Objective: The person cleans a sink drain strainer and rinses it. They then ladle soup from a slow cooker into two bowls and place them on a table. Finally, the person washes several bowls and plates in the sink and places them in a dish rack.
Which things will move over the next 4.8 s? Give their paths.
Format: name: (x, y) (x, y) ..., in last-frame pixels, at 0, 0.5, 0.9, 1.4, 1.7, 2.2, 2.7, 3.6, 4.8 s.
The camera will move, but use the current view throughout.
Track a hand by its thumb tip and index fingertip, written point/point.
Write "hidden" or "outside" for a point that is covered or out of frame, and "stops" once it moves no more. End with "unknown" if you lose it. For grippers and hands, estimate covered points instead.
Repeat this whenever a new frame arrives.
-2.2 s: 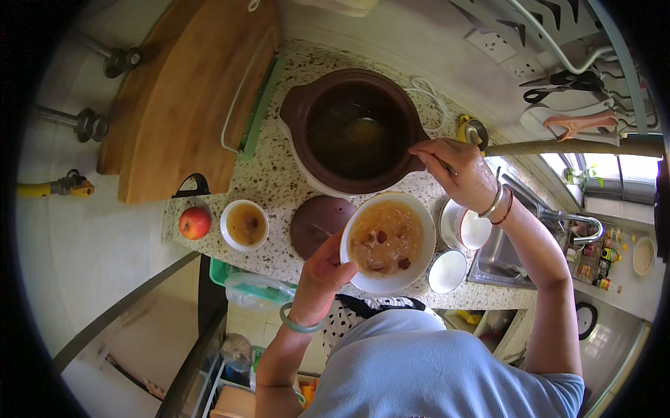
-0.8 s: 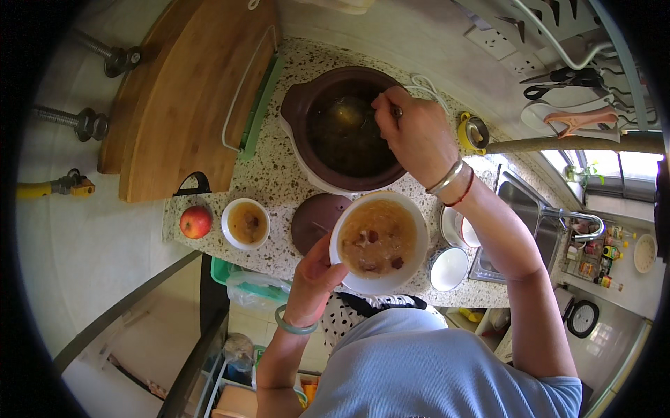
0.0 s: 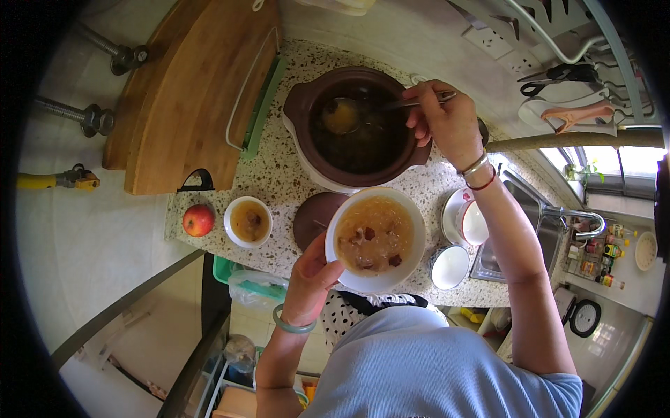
large white soup bowl: (375, 239) (375, 239) (377, 237) (372, 240) (371, 240) (357, 231) (349, 222) (351, 187) (369, 235)
metal ladle: (389, 106) (400, 122) (398, 122) (391, 150) (412, 143) (413, 128) (421, 120) (421, 198) (393, 134)
left hand: (343, 265)/(337, 227) (343, 262)/(338, 227) (344, 263)/(339, 226) (340, 267)/(336, 230) (338, 267)/(334, 230) (321, 260)/(319, 227) (310, 252)/(309, 219) (306, 218)/(314, 192) (336, 262)/(330, 226)
right hand: (421, 90)/(408, 101) (422, 106)/(412, 117) (410, 112)/(404, 118) (411, 142)/(404, 147) (447, 121)/(432, 134) (454, 110)/(437, 123) (469, 102)/(449, 115) (475, 255)/(476, 246) (418, 168)/(411, 158)

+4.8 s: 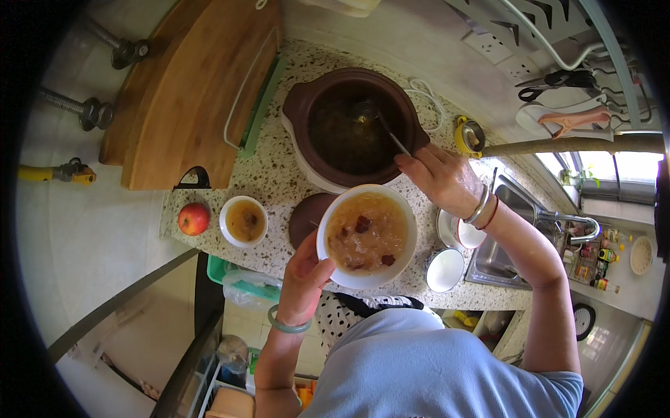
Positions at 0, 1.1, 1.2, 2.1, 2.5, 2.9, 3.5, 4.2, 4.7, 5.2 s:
large white soup bowl: (366, 236) (370, 237) (370, 238) (367, 238) (365, 232) (358, 210) (351, 215) (339, 281) (310, 310) (323, 401)
metal ladle: (392, 136) (411, 131) (413, 132) (403, 136) (427, 119) (447, 168) (421, 151) (392, 164) stops
left hand: (333, 263)/(327, 226) (335, 264)/(330, 227) (335, 264)/(330, 227) (330, 266)/(326, 229) (325, 255)/(324, 223) (312, 224)/(316, 195) (307, 230)/(311, 202) (307, 293)/(304, 261) (289, 309)/(285, 277) (301, 373)/(293, 348)
right hand: (416, 170)/(410, 160) (436, 128)/(428, 133) (440, 122)/(430, 130) (452, 113)/(434, 127) (487, 107)/(463, 119) (536, 177)/(503, 176) (448, 209)/(453, 195) (422, 199)/(428, 167) (366, 253)/(354, 244) (343, 333)/(336, 321)

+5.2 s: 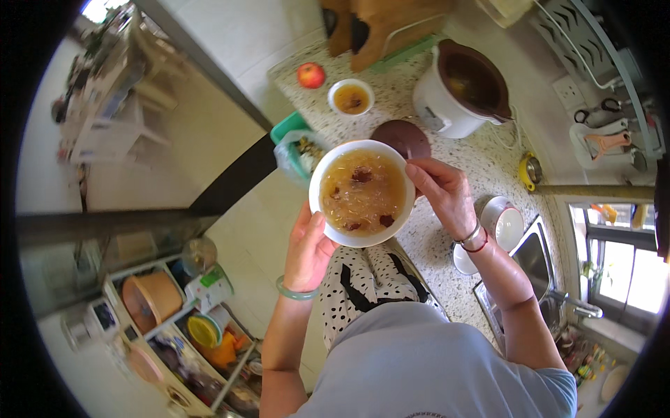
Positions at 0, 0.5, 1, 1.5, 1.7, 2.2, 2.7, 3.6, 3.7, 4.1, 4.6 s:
large white soup bowl: (362, 193) (220, 341) (174, 386) (157, 390) (146, 381) (134, 361) (134, 357) (131, 360) (131, 360) (131, 360) hidden
left hand: (318, 211)/(328, 190) (227, 333)/(231, 311) (189, 386)/(189, 372) (171, 393)/(170, 381) (159, 386)/(159, 375) (144, 367)/(145, 360) (143, 361)/(145, 355) (134, 344)/(132, 328) (136, 340)/(135, 324) (170, 324)/(188, 311) (274, 245)/(310, 235)
right hand: (412, 168)/(404, 167) (255, 280)/(255, 275) (171, 350)/(177, 348) (149, 364)/(155, 362) (139, 358)/(145, 355) (129, 342)/(134, 340) (130, 339)/(135, 336) (135, 313)/(134, 310) (145, 315)/(140, 307) (248, 341)/(222, 312) (372, 251)/(362, 237)

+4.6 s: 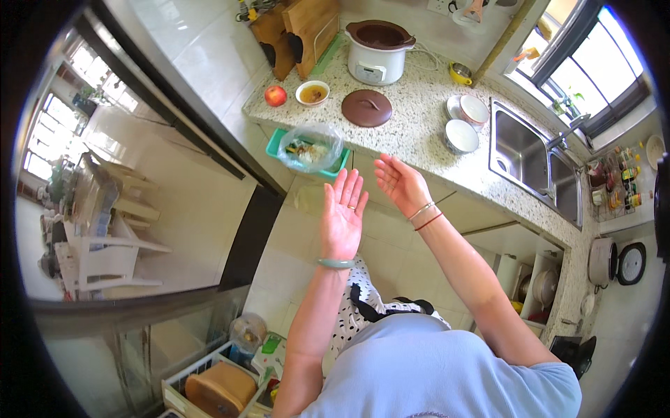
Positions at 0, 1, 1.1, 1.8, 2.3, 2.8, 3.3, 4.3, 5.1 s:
brown ceramic lid: (366, 108) (367, 107) (368, 102) (376, 34) (375, 38) (381, 34) stops
red-rimmed patterned bowl: (472, 110) (472, 110) (472, 110) (472, 110) (472, 110) (472, 110) (472, 110) (484, 111) (547, 128)
left hand: (324, 186)/(345, 171) (338, 86)/(348, 85) (339, 81)/(349, 79) (366, 32)/(370, 33) (363, 36)/(369, 38) (381, 39)/(386, 40) (444, 133)/(436, 132) (467, 109)/(465, 98) (530, 129)/(547, 116)
right hand: (395, 158)/(382, 158) (371, 105)/(375, 102) (372, 101)/(377, 98) (384, 27)/(388, 28) (380, 32)/(384, 34) (396, 15)/(398, 24) (479, 151)/(484, 155) (489, 129)/(488, 124) (543, 143)/(551, 139)

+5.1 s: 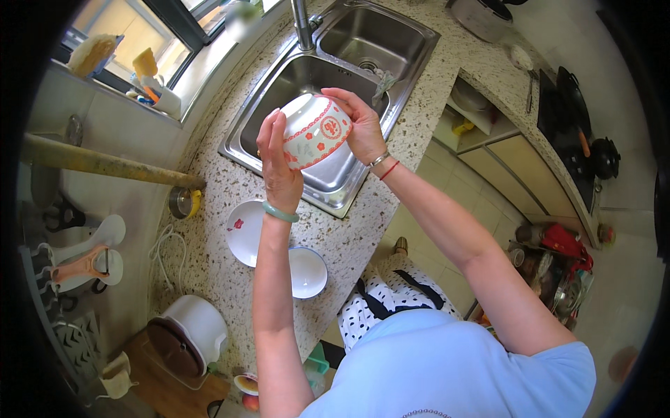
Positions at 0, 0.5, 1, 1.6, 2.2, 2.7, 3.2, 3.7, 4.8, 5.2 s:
red-rimmed patterned bowl: (313, 131) (388, 124) (525, 169) (544, 184) (548, 185) (544, 193) (536, 207) (533, 186) (497, 176) (501, 177)
pull-out dish rack drawer: (529, 172) (529, 172) (529, 172) (529, 172) (532, 180) (537, 187) (527, 208) stops
left hand: (299, 146)/(282, 113) (373, 140)/(375, 129) (510, 161)/(505, 157) (538, 169)/(531, 171) (545, 168)/(535, 170) (542, 176)/(529, 177) (534, 191)/(527, 195) (528, 188)/(524, 204) (520, 175)/(518, 179) (521, 176)/(519, 179)
right hand: (328, 116)/(325, 92) (443, 107)/(414, 107) (541, 180)/(527, 168) (549, 194)/(539, 181) (548, 190)/(543, 180) (553, 197)/(543, 187) (549, 210)/(537, 210) (540, 188)/(536, 186) (493, 174)/(502, 174) (501, 168)/(504, 173)

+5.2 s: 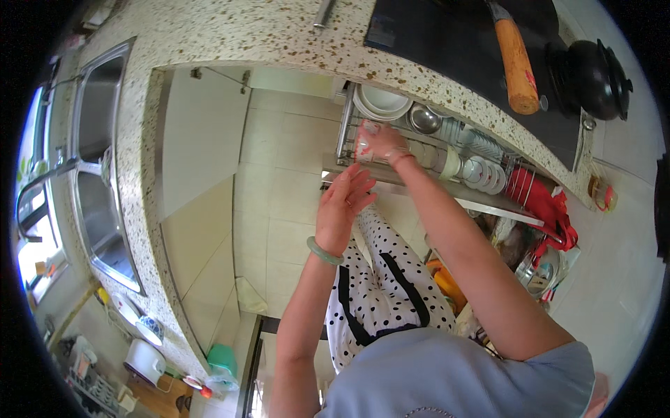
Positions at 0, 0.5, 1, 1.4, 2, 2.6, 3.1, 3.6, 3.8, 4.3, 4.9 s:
blue floral bowl: (150, 329) (150, 329) (150, 329) (151, 326) (98, 273) (109, 231) (385, 147) (410, 151) (405, 150) (386, 151) (382, 149)
left hand: (344, 175)/(358, 167) (201, 247)/(214, 218) (164, 341)/(169, 331) (164, 329)/(160, 323) (123, 286)/(129, 271) (117, 268)/(120, 249) (341, 190)/(343, 170) (411, 185)/(402, 171) (406, 181)/(398, 168) (381, 182)/(377, 169) (349, 187)/(353, 175)
right hand: (357, 132)/(381, 128) (234, 175)/(223, 188) (147, 324)/(156, 311) (147, 325)/(150, 310) (106, 255)/(89, 269) (116, 222)/(121, 210) (412, 141)/(407, 135) (405, 138)/(419, 130) (399, 136)/(413, 129) (379, 123)/(393, 129) (377, 121)/(394, 125)

